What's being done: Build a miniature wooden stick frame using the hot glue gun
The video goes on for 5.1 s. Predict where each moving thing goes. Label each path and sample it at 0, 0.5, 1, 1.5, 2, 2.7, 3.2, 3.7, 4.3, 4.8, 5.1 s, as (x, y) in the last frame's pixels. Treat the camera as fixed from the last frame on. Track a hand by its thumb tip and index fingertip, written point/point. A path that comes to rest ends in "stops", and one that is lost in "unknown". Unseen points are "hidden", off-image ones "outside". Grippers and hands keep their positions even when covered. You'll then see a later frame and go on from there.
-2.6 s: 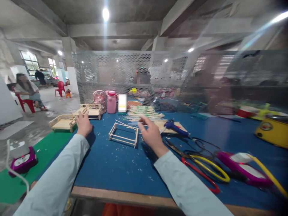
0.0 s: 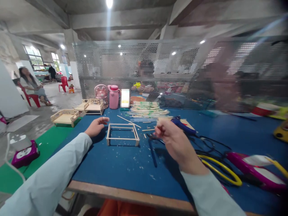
thin wooden stick: (129, 121) (129, 121) (129, 121) (128, 121) (156, 103) (126, 148) (126, 145) (125, 144) (128, 151) (137, 154) (135, 136)
left hand: (104, 127)/(110, 121) (104, 128)/(109, 123) (104, 127)/(109, 122) (107, 125)/(110, 122) (106, 123)/(108, 121) (100, 134)/(102, 130) (102, 137)/(105, 135) (103, 139)/(106, 138) (109, 121)/(108, 127) (114, 121)/(112, 126) (113, 118)/(112, 123)

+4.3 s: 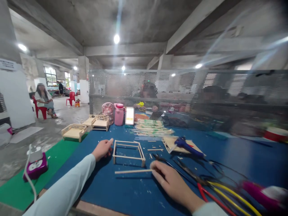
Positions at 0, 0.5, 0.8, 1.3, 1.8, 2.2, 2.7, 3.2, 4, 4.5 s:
thin wooden stick: (134, 172) (143, 177) (141, 156) (132, 159) (134, 156) (133, 156) (132, 156) stops
left hand: (115, 139)/(113, 145) (119, 139)/(117, 144) (118, 135)/(117, 140) (110, 146)/(110, 144) (115, 158)/(113, 153) (118, 157)/(112, 155) stops
right hand: (151, 172)/(153, 177) (160, 177)/(162, 182) (154, 161)/(155, 163) (149, 160)/(149, 163) (149, 158)/(148, 160) (148, 157)/(146, 159) (148, 158)/(146, 160) (147, 158)/(146, 161) (146, 156)/(145, 159) (145, 156)/(145, 158)

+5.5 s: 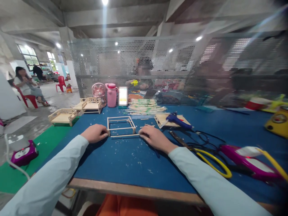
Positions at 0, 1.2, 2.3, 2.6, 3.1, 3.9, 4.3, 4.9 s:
thin wooden stick: (126, 136) (126, 136) (125, 132) (125, 133) (124, 132) (125, 132) (125, 133) (138, 134)
left hand: (106, 135)/(106, 136) (104, 115)/(103, 122) (107, 118)/(105, 124) (106, 118)/(105, 123) (111, 121)/(110, 122) (106, 116)/(105, 115) (117, 122)/(118, 119) (138, 137)/(136, 136)

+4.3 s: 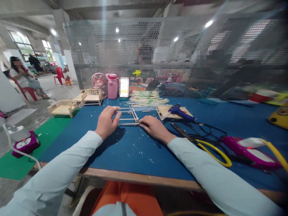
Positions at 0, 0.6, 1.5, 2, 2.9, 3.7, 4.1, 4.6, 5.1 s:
thin wooden stick: (126, 124) (140, 126) (133, 121) (156, 136) (140, 115) (142, 120) (144, 122) (139, 128) (130, 119)
blue-handled cutting pliers: hidden hidden (155, 126) (167, 108) (158, 126) (153, 131) (152, 127) (163, 133) (164, 133)
left hand: (119, 113)/(120, 110) (140, 128)/(138, 127) (134, 120)/(135, 124) (154, 135)/(153, 140) (143, 114)/(140, 122) (148, 123)/(145, 132) (149, 125)/(141, 135) (137, 132)/(142, 133) (131, 125)/(135, 115)
right hand: (140, 124)/(139, 125) (145, 126)/(144, 128) (158, 135)/(161, 139) (189, 120)/(180, 131) (169, 144)/(156, 122) (164, 146)/(148, 126) (164, 147)/(152, 129) (162, 136)/(171, 128) (135, 124)/(133, 126)

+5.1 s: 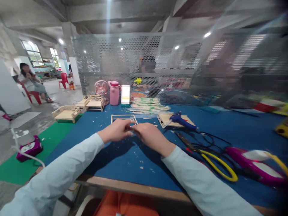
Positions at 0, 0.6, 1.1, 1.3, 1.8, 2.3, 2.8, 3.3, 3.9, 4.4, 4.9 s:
thin wooden stick: (131, 127) (125, 129) (124, 132) (124, 132) (127, 136) (124, 137) (125, 132) (124, 132) (128, 131) (132, 136) (132, 132)
left hand: (132, 133)/(135, 123) (106, 128)/(110, 116) (113, 135)/(111, 114) (114, 136)/(112, 116) (114, 136)/(113, 118) (112, 116)/(111, 115) (112, 134)/(112, 116) (114, 136)/(114, 117) (110, 117)/(110, 113) (123, 136)/(126, 137) (123, 133)/(124, 136)
right hand: (135, 132)/(133, 134) (136, 130)/(137, 132) (135, 131)/(134, 133) (134, 131)/(134, 134) (146, 127)/(144, 126) (136, 137)/(135, 139) (136, 132)/(135, 132) (135, 132)/(134, 133) (140, 133)/(138, 135) (145, 126)/(142, 129) (141, 134)/(137, 136)

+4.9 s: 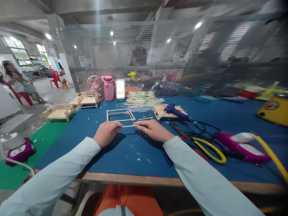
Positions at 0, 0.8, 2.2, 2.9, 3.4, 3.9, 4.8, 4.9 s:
thin wooden stick: (128, 126) (130, 121) (133, 127) stops
red and yellow handled scissors: (194, 141) (192, 142) (166, 139) (152, 137) stops
left hand: (119, 127)/(120, 130) (125, 126)/(130, 126) (137, 127)/(138, 130) (137, 129)/(141, 129) (136, 130)/(142, 131) (135, 130)/(141, 127) stops
right hand: (137, 127)/(133, 129) (188, 144)/(192, 145) (161, 140)/(160, 136) (147, 139)/(143, 129) (148, 140)/(143, 128) (146, 140)/(143, 128) (147, 140)/(144, 127) (145, 141)/(143, 130)

